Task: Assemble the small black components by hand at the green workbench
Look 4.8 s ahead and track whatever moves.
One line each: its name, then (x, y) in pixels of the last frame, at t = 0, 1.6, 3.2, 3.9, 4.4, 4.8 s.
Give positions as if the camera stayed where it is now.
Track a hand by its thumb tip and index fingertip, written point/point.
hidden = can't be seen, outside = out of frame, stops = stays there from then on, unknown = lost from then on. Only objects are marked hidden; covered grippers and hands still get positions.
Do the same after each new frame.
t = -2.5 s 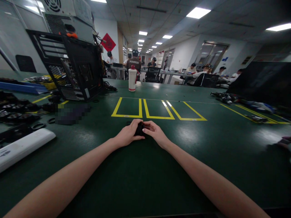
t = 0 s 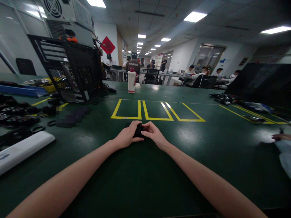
black plastic housing: (138, 131) (134, 126) hidden hidden (134, 127) (146, 121)
small black plastic ring: hidden (148, 136) hidden (152, 123) (151, 123) (148, 122)
left hand: (143, 139)/(143, 123) (140, 131)/(136, 123) unknown
right hand: (143, 133)/(144, 127) (147, 141)/(146, 131) (87, 179)/(89, 151) (152, 124)/(150, 122) (149, 122)/(148, 121) (149, 119)/(149, 116)

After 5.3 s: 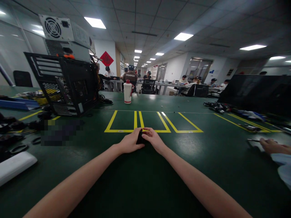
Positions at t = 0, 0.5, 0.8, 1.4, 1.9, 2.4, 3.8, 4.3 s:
black plastic housing: (140, 137) (137, 140) (137, 139) (137, 139) (137, 139) (138, 139) (136, 142) (133, 146)
left hand: (144, 146)/(144, 129) (142, 148)/(143, 131) (141, 145)/(143, 130) (141, 145)/(142, 130) (141, 145)/(143, 131) (141, 145)/(143, 131) (138, 149)/(139, 134) (135, 151)/(137, 137)
right hand: (143, 136)/(144, 129) (140, 141)/(141, 135) (140, 139)/(141, 133) (141, 138)/(141, 134) (141, 140)/(141, 134) (141, 136)/(140, 134) (139, 140)/(137, 137) (137, 147)/(135, 141)

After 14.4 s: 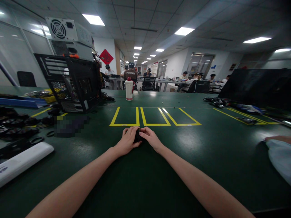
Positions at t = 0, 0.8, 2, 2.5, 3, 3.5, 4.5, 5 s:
right hand: (141, 134)/(140, 132) (141, 140)/(141, 133) (141, 140)/(140, 133) (140, 140)/(140, 132) (140, 137)/(140, 132) (140, 135)/(140, 132) (140, 141)/(141, 133) (140, 138)/(141, 133)

